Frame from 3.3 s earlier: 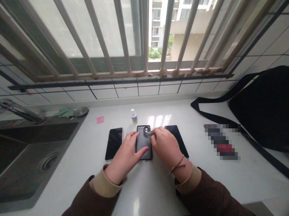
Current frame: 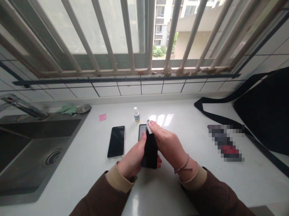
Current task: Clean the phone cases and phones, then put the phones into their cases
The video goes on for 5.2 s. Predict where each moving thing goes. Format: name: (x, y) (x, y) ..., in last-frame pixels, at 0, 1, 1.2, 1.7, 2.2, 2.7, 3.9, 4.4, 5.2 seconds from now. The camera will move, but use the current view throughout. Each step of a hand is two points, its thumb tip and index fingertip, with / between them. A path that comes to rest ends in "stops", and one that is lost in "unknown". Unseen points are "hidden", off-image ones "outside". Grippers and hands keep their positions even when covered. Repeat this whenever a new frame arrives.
silver-backed smartphone with black screen: (150, 147) (150, 146) (145, 141) (128, 134) (148, 142) (153, 153) (132, 134) (132, 134) (123, 135)
small grey cleaning cloth: (149, 127) (152, 126) (147, 131) (139, 142) (152, 126) (156, 126) (146, 133) (145, 134) (143, 146)
left hand: (146, 131)/(160, 146) (147, 132)/(159, 141) (140, 129)/(152, 128) (120, 129)/(136, 126) (143, 130)/(153, 129) (152, 135)/(163, 147) (124, 128)/(132, 125) (123, 129)/(133, 124) (135, 137)/(132, 128)
right hand: (155, 135)/(145, 125) (158, 133)/(150, 124) (154, 136)/(143, 130) (146, 151)/(137, 147) (158, 133)/(150, 123) (160, 129)/(154, 125) (148, 137)/(140, 133) (149, 140)/(140, 133) (140, 147)/(142, 149)

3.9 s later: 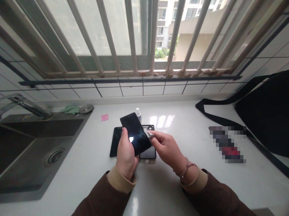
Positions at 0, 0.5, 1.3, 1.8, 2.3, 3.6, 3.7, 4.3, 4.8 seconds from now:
silver-backed smartphone with black screen: (135, 134) (135, 134) (128, 134) (131, 132) (151, 149) (146, 135) (144, 133) (138, 133) (137, 131)
small grey cleaning cloth: (149, 133) (147, 134) (145, 146) (148, 141) (155, 132) (145, 140) (143, 143) (145, 142) (146, 136)
left hand: (126, 128)/(134, 125) (126, 129)/(135, 124) (138, 136)/(135, 128) (137, 131)/(136, 128) (145, 131)/(155, 140) (144, 131)/(151, 134) (142, 130)/(150, 133) (135, 125)/(140, 129) (133, 125)/(142, 130)
right hand: (150, 137)/(143, 133) (151, 140)/(142, 133) (143, 146)/(144, 149) (146, 143)/(144, 145) (155, 132)/(149, 129) (150, 155)/(141, 161) (150, 159)/(142, 166) (154, 153)/(144, 155) (154, 147)/(145, 144)

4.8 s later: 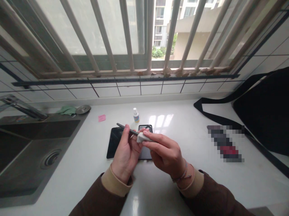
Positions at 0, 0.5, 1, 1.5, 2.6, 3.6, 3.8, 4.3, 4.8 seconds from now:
silver-backed smartphone with black screen: (133, 132) (139, 126) (137, 127) (137, 128) (149, 139) (138, 133) (132, 131) (131, 130) (139, 134)
small grey cleaning cloth: (142, 137) (155, 130) (151, 131) (155, 130) (145, 126) (147, 139) (142, 140) (158, 126) (162, 129)
left hand: (130, 126)/(139, 130) (144, 132)/(134, 122) (143, 132)/(135, 127) (145, 135)/(128, 117) (151, 140)/(146, 123) (144, 131)/(133, 119) (140, 128)/(122, 118) (140, 127)/(122, 119) (146, 134)/(126, 119)
right hand: (151, 148)/(141, 146) (156, 130)/(153, 127) (153, 132)/(149, 130) (160, 130)/(155, 126) (154, 138)/(144, 129) (149, 142)/(138, 135) (148, 144)/(138, 141) (161, 127)/(157, 121) (162, 125)/(167, 115)

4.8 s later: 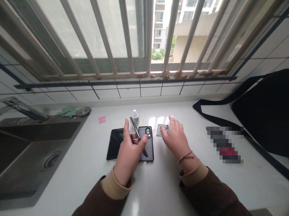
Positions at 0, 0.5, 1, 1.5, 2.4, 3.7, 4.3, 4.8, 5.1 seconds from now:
silver-backed smartphone with black screen: (139, 136) (146, 141) (155, 141) (153, 142) (150, 143) (150, 151) (144, 137) (139, 134) (148, 146)
black phone case: (147, 145) (147, 145) (141, 142) (143, 142) (149, 144) (150, 151) (144, 138) (139, 135) (148, 147)
left hand: (145, 136)/(126, 121) (158, 145)/(148, 130) (144, 137)/(141, 134) (143, 147)/(144, 137) (146, 137)/(148, 138) (146, 138)/(152, 138) (137, 131)/(139, 135) (132, 129)/(134, 132) (141, 134)/(144, 139)
right hand: (162, 126)/(167, 117) (150, 131)/(142, 132) (159, 124)/(151, 130) (155, 128)/(156, 125) (148, 133)/(150, 123) (158, 124)/(156, 139) (155, 126)/(152, 142) (152, 128)/(151, 143) (152, 131)/(150, 137)

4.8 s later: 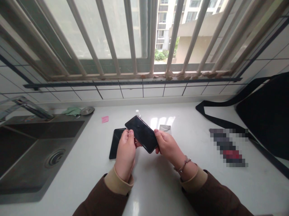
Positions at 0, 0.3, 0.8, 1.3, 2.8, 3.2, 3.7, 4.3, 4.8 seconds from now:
silver-backed smartphone with black screen: (142, 134) (151, 146) (153, 147) (151, 149) (150, 161) (150, 161) (150, 161) (148, 146) (148, 146)
black phone case: (142, 134) (151, 147) (153, 148) (151, 150) (150, 161) (150, 161) (150, 161) (148, 147) (148, 147)
smartphone in pale case: (116, 143) (116, 143) (120, 135) (121, 137) (140, 143) (136, 138) (139, 136) (128, 141) (128, 143)
left hand: (135, 129)/(137, 132) (144, 134)/(146, 139) (130, 137)/(122, 129) (126, 138)/(119, 134) (133, 126)/(136, 130) (125, 124)/(128, 127) (125, 124)/(130, 129) (135, 138)/(121, 126) (131, 141)/(120, 131)
right hand: (155, 129)/(153, 143) (155, 131)/(153, 137) (155, 134)/(155, 135) (155, 136)/(158, 131) (146, 137)/(147, 147) (143, 142)/(144, 149) (139, 154)/(143, 142) (143, 150)/(146, 139) (146, 153)/(148, 140)

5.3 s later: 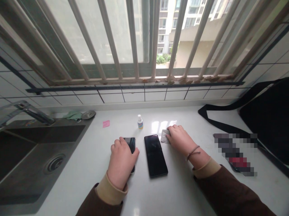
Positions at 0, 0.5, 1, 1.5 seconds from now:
silver-backed smartphone with black screen: (155, 155) (155, 155) (153, 161) (154, 162)
black phone case: (155, 156) (155, 156) (153, 162) (154, 163)
small grey cleaning cloth: (166, 136) (157, 125) stops
right hand: (168, 134)/(169, 132) (159, 123)/(159, 123) (144, 146)/(149, 139) (146, 144)/(154, 134)

